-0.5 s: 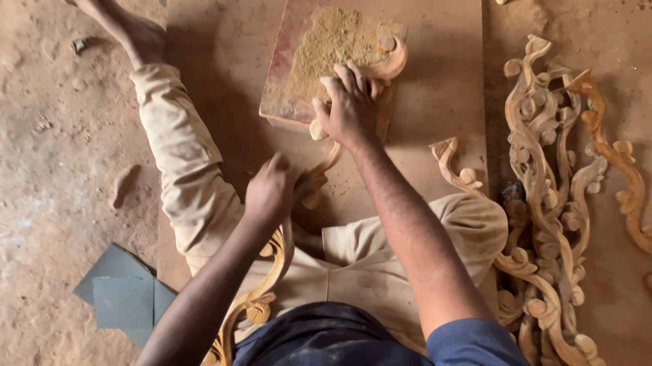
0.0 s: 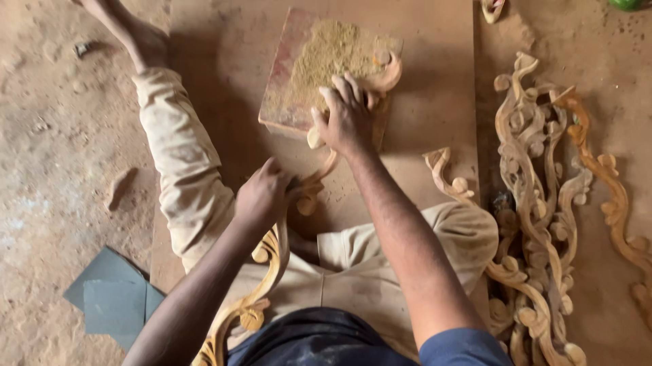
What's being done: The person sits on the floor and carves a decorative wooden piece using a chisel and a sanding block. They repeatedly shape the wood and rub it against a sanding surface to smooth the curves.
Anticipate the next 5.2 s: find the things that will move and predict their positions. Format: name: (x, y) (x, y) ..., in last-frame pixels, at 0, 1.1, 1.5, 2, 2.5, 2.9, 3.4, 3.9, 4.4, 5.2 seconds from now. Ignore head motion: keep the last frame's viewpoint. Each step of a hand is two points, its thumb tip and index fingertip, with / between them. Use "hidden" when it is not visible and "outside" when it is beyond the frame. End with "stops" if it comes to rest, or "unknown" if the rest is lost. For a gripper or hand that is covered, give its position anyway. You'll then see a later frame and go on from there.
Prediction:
long carved wooden vine scroll: (293, 193) (290, 206) (294, 193) (293, 202) (287, 203) (238, 244) (263, 243) (265, 236) stops
small folded grey sandpaper: (290, 183) (270, 164) (278, 200) (308, 162) (254, 270) (270, 279) (273, 228) (281, 236) (279, 235) (268, 255)
left hand: (303, 192)/(290, 182) (325, 201)/(316, 193) (288, 201)/(282, 199) (317, 172)/(302, 169) (261, 271)/(259, 272) (245, 291)/(253, 274) (266, 282)/(269, 258) (269, 275)/(275, 257) (269, 275)/(274, 251) (268, 277)/(277, 257)
right hand: (314, 110)/(323, 88) (320, 107)/(327, 86) (318, 106)/(326, 83) (320, 104)/(327, 84) (321, 106)/(328, 84) (273, 275)/(269, 266) (263, 228)/(276, 223) (269, 235)/(285, 227) (268, 240)/(284, 235) (251, 253)/(268, 246)

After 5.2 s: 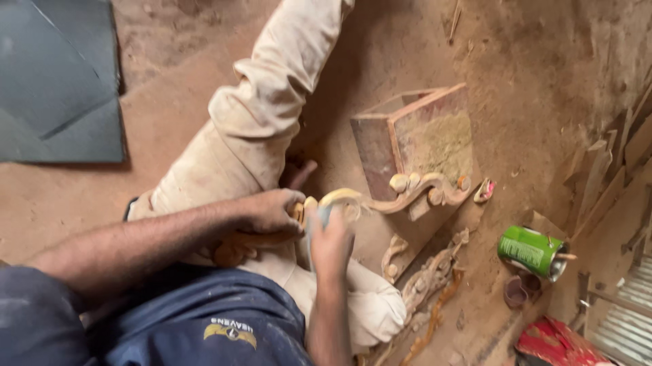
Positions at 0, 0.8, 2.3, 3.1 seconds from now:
long carved wooden vine scroll: (324, 200) (326, 194) (327, 200) (356, 180)
small folded grey sandpaper: (321, 219) (316, 208) (319, 230) (331, 268)
left hand: (301, 231)/(304, 216) (296, 233)/(302, 208) (298, 236)/(308, 213) (324, 220)/(335, 202)
right hand: (311, 202)/(323, 210) (309, 208)/(320, 216) (319, 206)/(325, 217) (338, 245)/(336, 246)

